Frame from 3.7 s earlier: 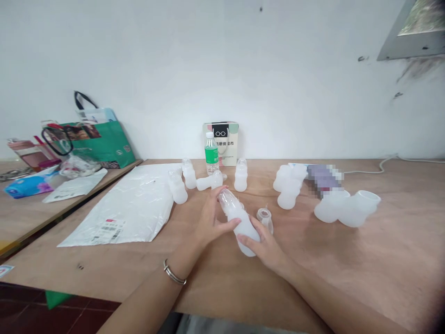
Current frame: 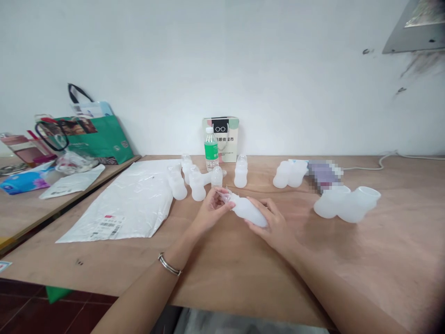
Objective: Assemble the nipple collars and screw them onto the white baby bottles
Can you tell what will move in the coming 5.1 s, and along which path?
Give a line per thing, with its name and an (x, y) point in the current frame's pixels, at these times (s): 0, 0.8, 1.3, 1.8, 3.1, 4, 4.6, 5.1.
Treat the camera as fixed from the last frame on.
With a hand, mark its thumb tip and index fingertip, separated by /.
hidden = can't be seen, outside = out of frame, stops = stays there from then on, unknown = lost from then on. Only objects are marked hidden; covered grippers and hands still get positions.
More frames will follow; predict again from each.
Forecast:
white baby bottle: (249, 212) (247, 214) (249, 212) (251, 209) (243, 235) (239, 230) (240, 229) (240, 221)
clear nipple collar: (229, 198) (227, 198) (231, 196) (235, 191) (228, 205) (236, 217) (236, 215) (234, 203)
left hand: (233, 203)/(228, 195) (231, 204)/(231, 184) (231, 202)/(230, 186) (230, 201)/(230, 189) (228, 204)/(237, 202) (222, 143)/(223, 145) (220, 166)/(221, 161) (231, 184)/(235, 176)
right hand: (250, 219)/(247, 199) (245, 222)/(246, 202) (247, 220)/(247, 202) (248, 218)/(250, 199) (245, 225)/(233, 233) (236, 242)/(238, 224) (238, 241)/(239, 222) (235, 227)/(237, 214)

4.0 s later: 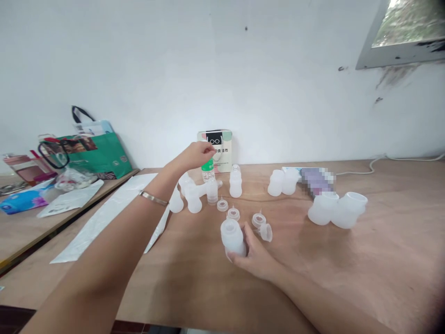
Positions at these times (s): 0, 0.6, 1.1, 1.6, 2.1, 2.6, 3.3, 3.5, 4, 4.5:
white baby bottle: (234, 241) (234, 241) (235, 233) (236, 235) (235, 236) (194, 211) (174, 208) stops
clear nipple collar: (229, 228) (229, 227) (228, 214) (229, 215) (230, 216) hidden hidden hidden hidden hidden
clear bottle cap: hidden hidden (225, 199) (225, 207) (226, 206) (190, 192) (170, 190) stops
left hand: (215, 157)/(215, 158) (214, 178)/(215, 173) (222, 196)/(227, 188) (226, 206)/(233, 198) (229, 210)/(234, 197) (200, 204)/(194, 180) (183, 200)/(169, 184) (183, 200)/(166, 183) (219, 194)/(223, 190) (285, 185)/(276, 175)
right hand: (231, 254)/(232, 235) (232, 253)/(233, 233) (230, 238)/(232, 225) (232, 238)/(231, 226) (231, 237)/(231, 222) (230, 239)/(231, 221) (254, 228)/(247, 228) (285, 202)/(282, 214) (257, 230)/(266, 226) (259, 234)/(260, 232)

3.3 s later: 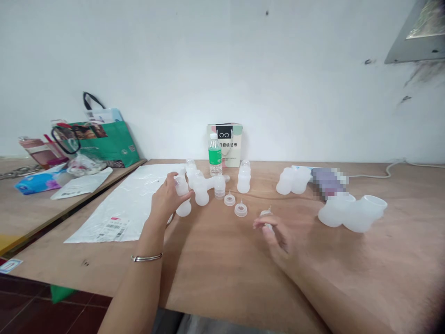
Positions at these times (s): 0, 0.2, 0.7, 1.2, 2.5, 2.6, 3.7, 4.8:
white baby bottle: (285, 182) (285, 182) (285, 182) (286, 181) (235, 224) (232, 224) (235, 223) (229, 226)
clear nipple collar: (269, 229) (269, 229) (273, 222) (274, 226) (249, 200) (248, 200) (248, 199) (241, 204)
left hand: (191, 191)/(178, 175) (192, 192)/(176, 173) (231, 187)/(235, 184) (295, 184)/(287, 173) (239, 205)/(246, 204) (238, 205)/(245, 206) (244, 208)/(244, 204) (245, 225)/(241, 205)
right hand: (265, 224)/(257, 223) (299, 200)/(294, 211) (265, 226)/(274, 223) (268, 230)/(269, 229) (254, 197)/(247, 198) (252, 198)/(245, 198) (251, 199)/(245, 198) (245, 207)/(243, 199)

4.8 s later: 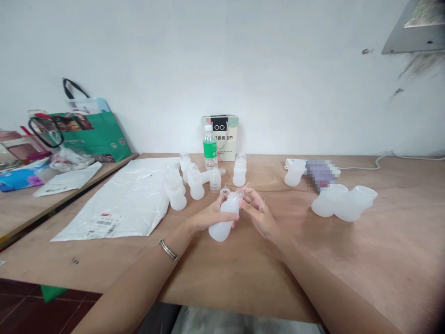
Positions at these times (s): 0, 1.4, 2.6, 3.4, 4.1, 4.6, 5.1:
white baby bottle: (225, 220) (221, 210) (230, 217) (238, 220) (237, 218) (237, 217) (226, 206)
clear nipple collar: (236, 198) (225, 190) (235, 197) (234, 201) (233, 199) (234, 198) (226, 191)
clear bottle cap: hidden hidden hidden (213, 174) (230, 191) (232, 191) (225, 184)
left hand: (240, 218)/(237, 199) (235, 205)/(228, 189) (244, 213)/(225, 180) (221, 175)/(220, 164) (239, 208)/(238, 183) (240, 210)/(236, 184) (230, 206)/(228, 178)
right hand: (240, 201)/(239, 192) (257, 188)/(249, 189) (238, 201)/(230, 195) (233, 209)/(233, 196) (228, 216)/(230, 202) (229, 217)/(231, 202) (223, 225)/(227, 203)

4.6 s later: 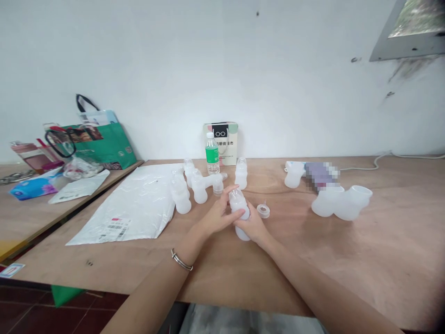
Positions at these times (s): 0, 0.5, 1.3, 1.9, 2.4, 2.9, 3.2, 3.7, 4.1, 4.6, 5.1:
white baby bottle: (241, 218) (229, 208) (204, 191) (205, 195) (205, 195) (205, 195) (205, 195) (205, 195) (205, 195) (205, 195) (192, 201)
white baby bottle: (326, 202) (326, 202) (326, 202) (299, 197) (246, 189) (246, 189) (248, 192) (256, 188) (268, 194) (248, 193) (245, 193)
clear nipple collar: (236, 199) (229, 193) hidden hidden hidden hidden hidden hidden hidden hidden hidden
clear nipple collar: (239, 204) (239, 204) (239, 204) (239, 204) (240, 204) (238, 206) (236, 207) (236, 208) (235, 208) (221, 187) (225, 190)
clear bottle cap: (235, 193) (228, 187) (204, 180) (205, 182) (205, 182) (205, 182) (205, 182) (205, 182) (205, 182) hidden hidden
left hand: (243, 210)/(239, 186) (233, 207)/(231, 181) (222, 193)/(214, 175) (240, 212)/(241, 190) (240, 211)/(244, 198) (238, 211)/(243, 199) (238, 211)/(240, 203) (238, 212)/(241, 201) (238, 211)/(240, 198) (227, 190)/(221, 181) (229, 192)/(227, 186)
right hand: (232, 218)/(234, 204) (227, 225)/(231, 205) (298, 181)/(311, 172) (300, 182)/(307, 173) (264, 194)/(265, 192) (254, 197)/(249, 183) (255, 200)/(254, 189) (261, 188)/(265, 182) (260, 188)/(268, 185) (248, 201)/(249, 187) (249, 200)/(246, 186)

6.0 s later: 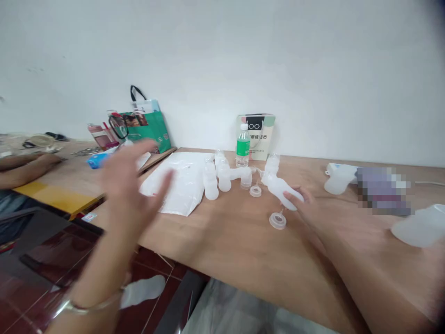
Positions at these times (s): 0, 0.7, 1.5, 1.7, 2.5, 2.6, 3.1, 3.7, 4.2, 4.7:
white baby bottle: (285, 193) (280, 196) (282, 195) (279, 197) (280, 194) (280, 197) (277, 197) (295, 190) (308, 185) (312, 183)
clear nipple collar: (270, 181) (260, 183) (261, 182) (258, 185) (257, 186) (257, 186) (259, 184) (282, 176) (297, 168) (302, 166)
clear nipple collar: (277, 220) (277, 220) (277, 220) (277, 220) (277, 220) (277, 220) (277, 220) (277, 220) (316, 260) hidden
left hand: (174, 179)/(161, 158) (264, 184)/(258, 182) (260, 186)/(258, 173) (262, 187)/(260, 183) (262, 186)/(262, 180) (263, 186)/(263, 183) (263, 187)/(264, 179) (273, 195)/(264, 179) (319, 285)/(326, 255) (284, 230)/(282, 219)
right hand: (281, 193)/(284, 191) (277, 200)/(282, 193) (279, 199)/(281, 192) (279, 200)/(279, 195) (283, 198)/(287, 188) (283, 197)/(285, 191) (287, 191)/(282, 197) (305, 185)/(293, 190) (318, 183)/(308, 183) (324, 182)/(313, 183)

